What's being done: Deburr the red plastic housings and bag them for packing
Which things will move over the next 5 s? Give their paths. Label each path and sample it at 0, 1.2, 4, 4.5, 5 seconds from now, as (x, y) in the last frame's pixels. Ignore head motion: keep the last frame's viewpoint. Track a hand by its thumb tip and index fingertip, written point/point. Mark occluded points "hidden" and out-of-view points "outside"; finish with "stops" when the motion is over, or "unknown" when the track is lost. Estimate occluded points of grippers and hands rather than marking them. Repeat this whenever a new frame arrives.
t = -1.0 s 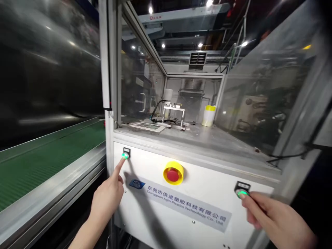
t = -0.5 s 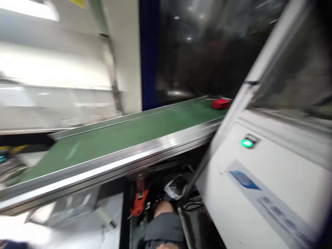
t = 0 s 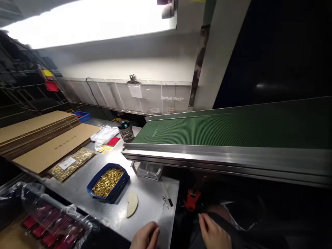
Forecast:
small metal nail clipper: (165, 203) (154, 231) hidden (165, 201) (165, 201)
right hand: (203, 217)/(200, 217) (232, 245)/(229, 248) unknown

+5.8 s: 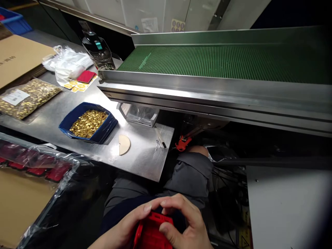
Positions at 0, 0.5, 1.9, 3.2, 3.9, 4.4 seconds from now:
red plastic housing with black trim: (154, 232) (154, 234) (154, 234) (137, 232) (139, 234) (140, 236)
small metal nail clipper: (158, 145) (158, 145) (158, 145) (157, 145) (140, 209) (142, 210)
left hand: (152, 204)/(169, 203) (151, 207)/(169, 204) (150, 197)/(172, 203) (131, 187)/(158, 198) (134, 188)/(158, 205) (138, 189)/(158, 206)
right hand: (161, 230)/(162, 207) (163, 230)/(161, 206) (174, 206)/(165, 201) (155, 148)/(158, 146) (149, 221)/(143, 207) (151, 220)/(144, 206)

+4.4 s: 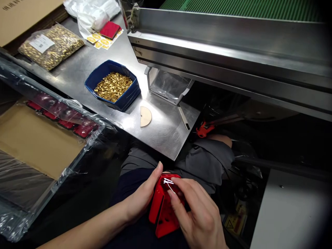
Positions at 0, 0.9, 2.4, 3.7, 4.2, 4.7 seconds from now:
red plastic housing with black trim: (165, 205) (169, 204) (165, 201) (167, 202) (169, 191) (170, 190)
small metal nail clipper: (169, 184) (199, 175) (170, 185) (185, 147) (176, 197) (173, 198)
left hand: (163, 163)/(184, 184) (169, 166)/(183, 188) (159, 174)/(175, 173) (160, 166)/(177, 176) (154, 200)/(171, 169) (156, 199)/(171, 169)
right hand: (175, 195)/(171, 181) (201, 184)/(201, 174) (170, 199)/(166, 188) (183, 148)/(184, 145) (170, 209)/(167, 196) (168, 204)/(162, 194)

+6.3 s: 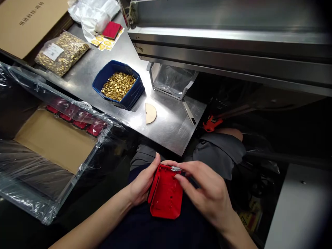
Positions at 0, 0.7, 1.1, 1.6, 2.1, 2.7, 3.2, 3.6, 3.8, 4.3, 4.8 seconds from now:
red plastic housing with black trim: (166, 192) (165, 194) (166, 193) (168, 192) (164, 189) (167, 173) (161, 182) (151, 180) (146, 178) (148, 179) (159, 183)
small metal nail clipper: (177, 169) (166, 169) (167, 170) (181, 151) (184, 143) (194, 175) (188, 156) (168, 122) stops
cream half-round felt pad: (150, 113) (150, 113) (150, 113) (150, 113) (150, 113) (150, 113) (150, 113) (150, 113) (149, 110) (177, 169) (161, 194)
left hand: (160, 154)/(179, 163) (164, 154)/(179, 163) (165, 154)/(180, 163) (166, 156)/(179, 163) (159, 154)/(179, 164) (155, 147)/(170, 157) (159, 160)/(173, 155) (147, 159)/(156, 157) (141, 157)/(152, 153) (147, 154)/(157, 159) (160, 157)/(169, 165)
right hand: (182, 175)/(178, 166) (171, 178)/(166, 168) (172, 176)/(168, 167) (184, 156)/(182, 150) (184, 144)/(181, 145) (178, 177)/(184, 188) (180, 152)/(179, 158) (163, 126)/(167, 118) (147, 114)/(155, 105) (175, 171)/(172, 163) (173, 205)/(170, 200)

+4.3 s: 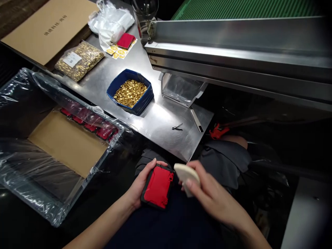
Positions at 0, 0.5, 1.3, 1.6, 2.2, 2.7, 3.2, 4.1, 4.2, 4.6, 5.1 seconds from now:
red plastic housing with black trim: (158, 186) (168, 190) (169, 192) (170, 191) (170, 189) (167, 190) (164, 195) (163, 192) (163, 194) stops
cream half-round felt pad: (187, 177) (169, 202) (169, 205) (169, 204) (173, 196) (174, 198) (175, 204) (170, 197) (178, 197) (172, 203) (177, 199)
left hand: (157, 160)/(166, 165) (169, 164)/(177, 172) (173, 165)/(180, 176) (174, 165)/(181, 176) (174, 163)/(181, 174) (169, 163)/(177, 172) (166, 167)/(175, 175) stops
right hand: (186, 179)/(182, 171) (182, 214)/(180, 209) (178, 213)/(178, 210) (181, 213)/(180, 210) (183, 207)/(183, 206) (182, 205)/(183, 206) (179, 209)/(180, 210) (177, 207)/(178, 209) (178, 205)/(179, 207) (177, 205)/(177, 206) (176, 202)/(176, 204)

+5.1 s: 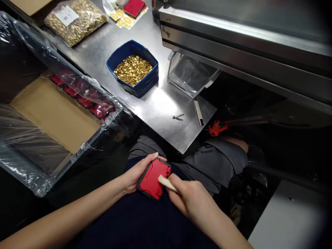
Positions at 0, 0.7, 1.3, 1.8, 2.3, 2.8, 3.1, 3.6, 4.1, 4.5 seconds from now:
red plastic housing with black trim: (154, 178) (155, 174) (156, 173) (148, 175) (144, 165) (139, 159) (135, 157) (137, 163) (142, 154) (154, 161)
cream half-round felt pad: (168, 183) (158, 175) (160, 172) (172, 121) (155, 105) stops
orange air blow gun: (217, 128) (217, 128) (217, 128) (217, 128) (217, 128) (215, 128) (213, 164) (166, 180) (172, 173) (185, 183)
left hand: (159, 152)/(167, 160) (162, 151)/(167, 160) (162, 150)/(168, 160) (148, 148)/(162, 152) (135, 150)/(155, 151) (129, 147)/(153, 146) (127, 151)/(141, 149) (136, 161)/(144, 152) (144, 159)/(146, 144) (155, 157)/(158, 153)
right hand: (167, 186)/(166, 187) (166, 186)/(167, 185) (169, 183)/(168, 182) (167, 118)/(173, 124) (230, 136)/(223, 127) (215, 133)/(214, 122) (216, 163)/(202, 156) (169, 187)/(180, 184) (182, 180)/(187, 177) (202, 190)/(196, 183)

